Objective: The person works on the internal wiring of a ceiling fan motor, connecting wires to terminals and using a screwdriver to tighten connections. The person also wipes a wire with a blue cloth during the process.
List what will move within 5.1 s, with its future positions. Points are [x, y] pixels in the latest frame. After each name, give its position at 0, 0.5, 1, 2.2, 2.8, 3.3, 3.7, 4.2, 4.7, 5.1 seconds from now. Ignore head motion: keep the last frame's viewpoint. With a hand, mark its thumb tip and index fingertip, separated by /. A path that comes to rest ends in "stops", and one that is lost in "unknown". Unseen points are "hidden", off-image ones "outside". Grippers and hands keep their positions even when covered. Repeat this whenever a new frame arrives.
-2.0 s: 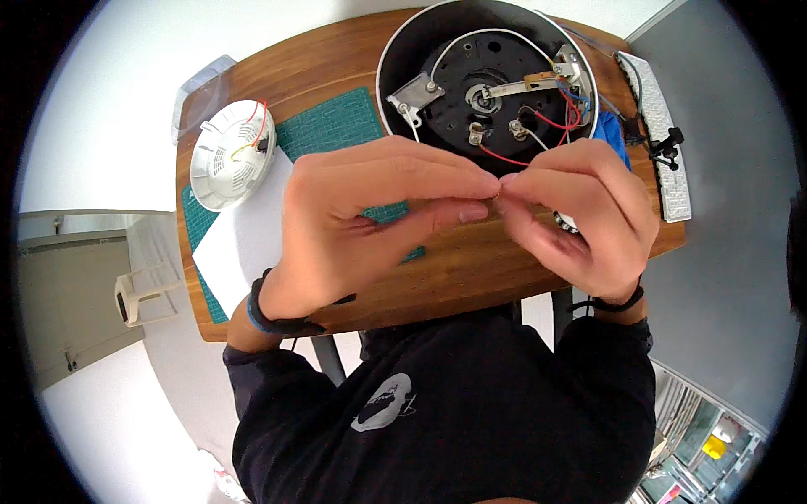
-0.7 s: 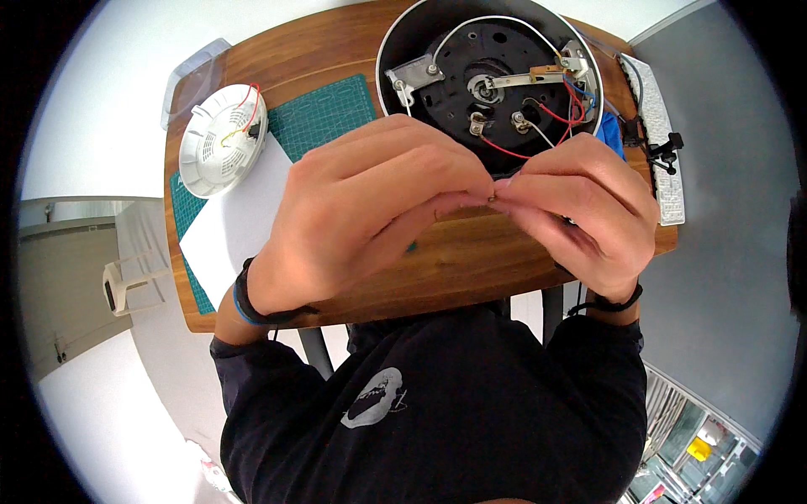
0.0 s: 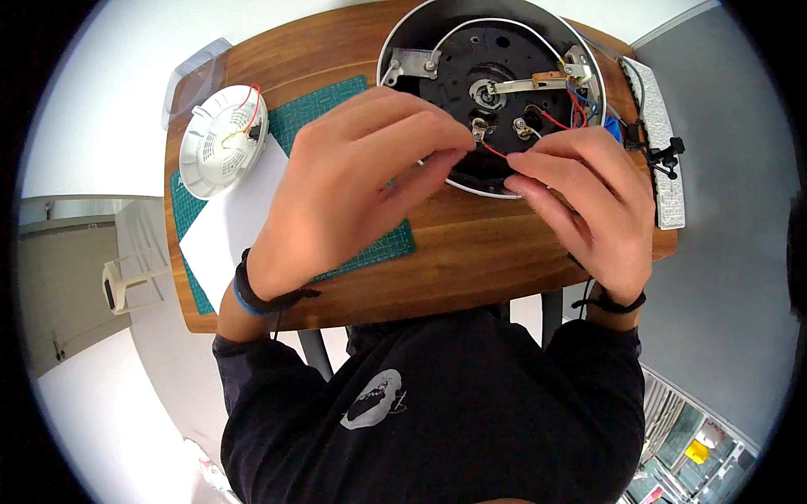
round metal appliance housing with black interior and wiring: [492, 91] [497, 90] [498, 95] [487, 97] [485, 100] [488, 104] [490, 110] stops
white wire with brass ring terminal: [421, 161] [413, 118] [416, 122] [417, 125] [417, 125] [417, 129] [411, 133] [388, 130] [408, 122] hidden
tiny metal screw: hidden hidden hidden hidden hidden hidden [444, 131] [447, 122] [451, 112] [489, 77]
left hand: [439, 161]/[460, 144] [443, 117]/[449, 103] [442, 125]/[451, 111] [435, 129]/[444, 114] [438, 128]/[438, 115] [428, 132]/[437, 116] [423, 133]/[431, 121] [423, 137]/[437, 127] [436, 116]/[440, 107] [477, 80]/[478, 67]
right hand: [516, 192]/[523, 160] [521, 204]/[532, 187] [515, 208]/[537, 197] [517, 211]/[528, 194] [516, 213]/[526, 197] [513, 215]/[532, 205] [516, 222]/[524, 204] [516, 223]/[524, 205] [517, 227]/[526, 210] [516, 229]/[527, 217]

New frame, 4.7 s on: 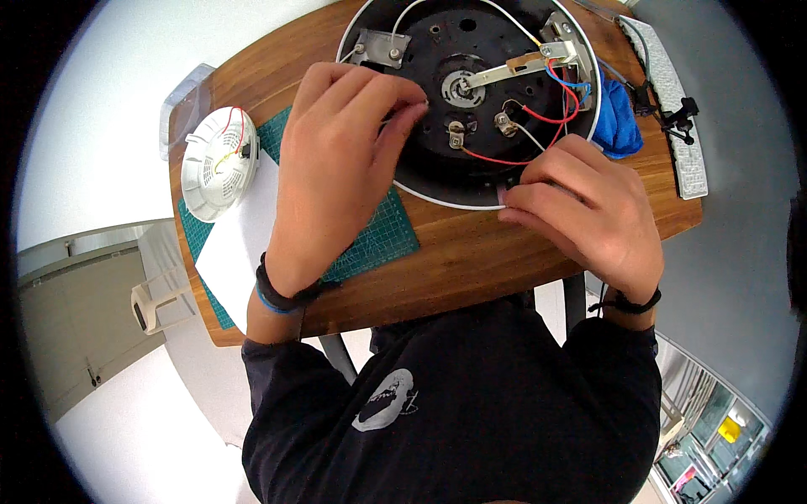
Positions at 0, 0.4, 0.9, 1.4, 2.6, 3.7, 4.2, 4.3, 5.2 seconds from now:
white wire with brass ring terminal: [383, 122] hidden hidden hidden hidden [407, 48] [406, 50] [410, 48] [417, 51]
tiny metal screw: [427, 103] [462, 58] hidden hidden hidden hidden hidden hidden hidden
left hand: [413, 110]/[414, 100] [450, 64]/[449, 49] [471, 56]/[473, 40] [463, 51]/[466, 38] [466, 58]/[478, 36] [450, 49]/[466, 34] [446, 55]/[458, 40] [447, 54]/[462, 40] [454, 57]/[464, 42]

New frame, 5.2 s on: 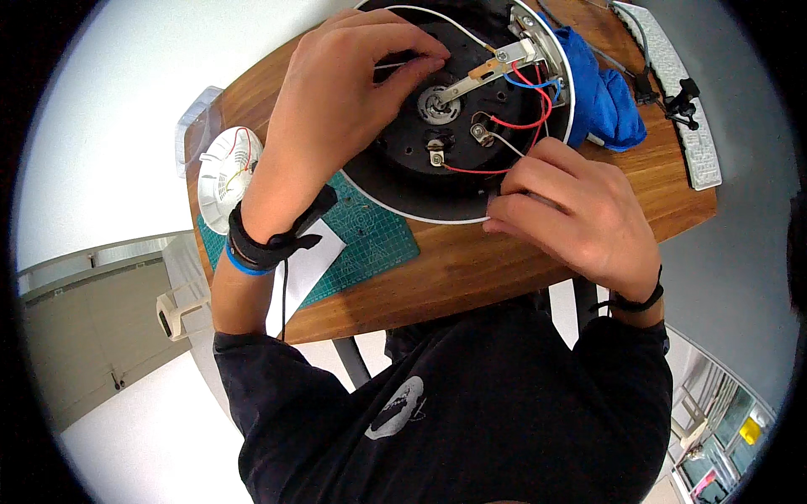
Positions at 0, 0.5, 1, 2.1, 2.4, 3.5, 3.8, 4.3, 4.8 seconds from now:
round metal appliance housing with black interior and wiring: [448, 103] [449, 101] [449, 103] [448, 104] [449, 103] [449, 103] [449, 102] [449, 103] [443, 87]
left hand: [424, 66]/[433, 50] [431, 62]/[433, 46] [425, 69]/[431, 49] [431, 66]/[440, 48] [425, 68]/[435, 50] [440, 63]/[445, 39] [433, 61]/[435, 37] [431, 58]/[435, 39] [429, 49]/[434, 33]
right hand: [507, 226]/[510, 207] [522, 220]/[515, 210] [511, 224]/[513, 208] [521, 223]/[516, 211] [521, 223]/[517, 211] [523, 222]/[516, 209] [512, 221]/[513, 204] [512, 224]/[512, 206] [513, 209]/[508, 187]

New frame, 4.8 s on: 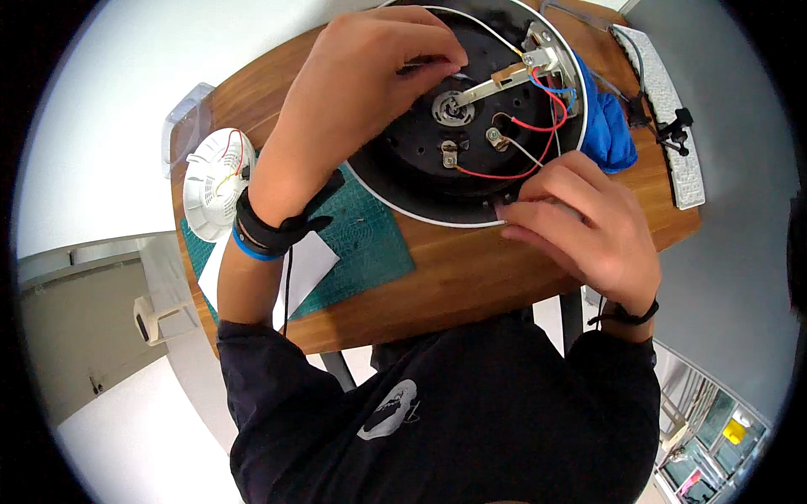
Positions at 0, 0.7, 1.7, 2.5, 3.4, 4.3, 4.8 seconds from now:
round metal appliance housing with black interior and wiring: [460, 108] [441, 81] [432, 73] [436, 70] [446, 73] [438, 77] [440, 77]
left hand: [450, 68]/[456, 51] [444, 59]/[449, 45] [427, 23]/[451, 8] [456, 36]/[466, 29] [471, 17]/[474, 29] [477, 13]/[480, 27] [474, 16]/[482, 35]
right hand: [519, 233]/[518, 214] [525, 233]/[514, 201] [530, 221]/[517, 193] [533, 219]/[520, 191] stops

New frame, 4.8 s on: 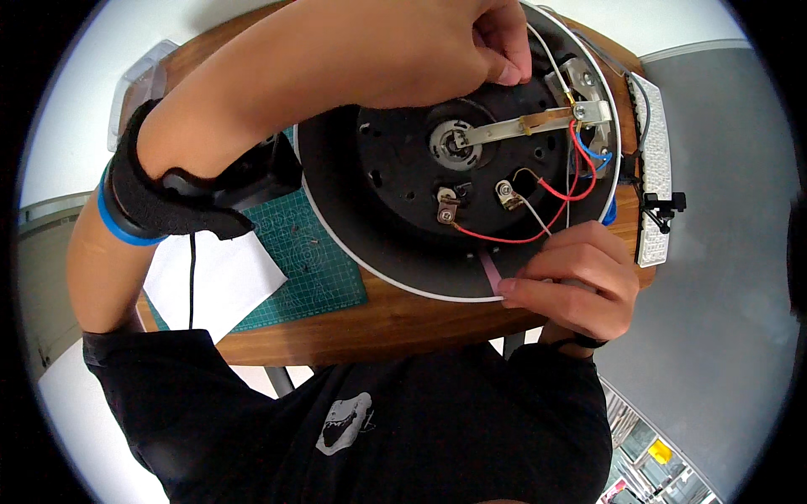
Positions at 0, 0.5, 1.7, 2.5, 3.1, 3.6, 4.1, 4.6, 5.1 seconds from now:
round metal appliance housing with black interior and wiring: [459, 144] [465, 142] [471, 144] [466, 150] [469, 182] stops
white wire with brass ring terminal: hidden hidden hidden [441, 59] [303, 259] [336, 392] [273, 286] [234, 212] [286, 280]
tiny metal screw: hidden hidden hidden [502, 71] hidden hidden [513, 358] hidden hidden
left hand: [534, 70]/[530, 95] [525, 68]/[509, 75] [507, 74]/[504, 72] [483, 75]/[491, 72] [366, 227]/[420, 219] [410, 353]/[433, 341] [344, 314]/[358, 318] [298, 262]/[312, 263] [293, 297]/[269, 275]
right hand: [513, 312]/[507, 283] [509, 313]/[508, 285] [511, 315]/[507, 284] [517, 316]/[509, 286] [566, 347]/[614, 337] [494, 360]/[442, 350] [513, 359]/[513, 356] [504, 321]/[494, 310] [415, 320]/[395, 312]

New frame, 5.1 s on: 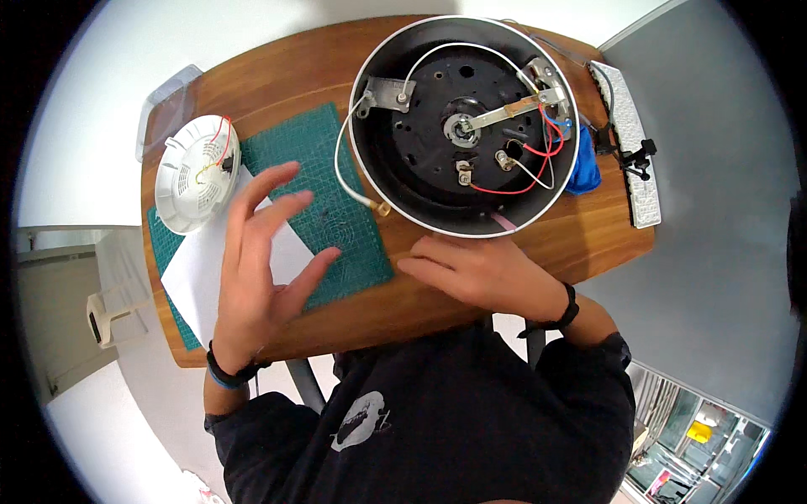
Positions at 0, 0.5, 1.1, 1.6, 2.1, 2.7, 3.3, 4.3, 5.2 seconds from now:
screwdriver with stars-and-stripes handle: hidden hidden hidden [643, 258] [679, 107] [663, 99] [693, 146] [670, 75] [664, 56]
left hand: [325, 246]/[312, 206] [365, 276]/[366, 260] [319, 223]/[321, 214] [266, 142]/[270, 124] [513, 96]/[538, 77] [508, 91]/[521, 68] [509, 100]/[530, 88] [413, 76]/[462, 43] [413, 85]/[472, 62]
right hand: [435, 274]/[417, 264] [393, 274]/[386, 265] [428, 274]/[434, 262] [730, 290]/[720, 268] [726, 118]/[756, 117] [712, 107]/[749, 109] [730, 164]/[782, 168] unknown

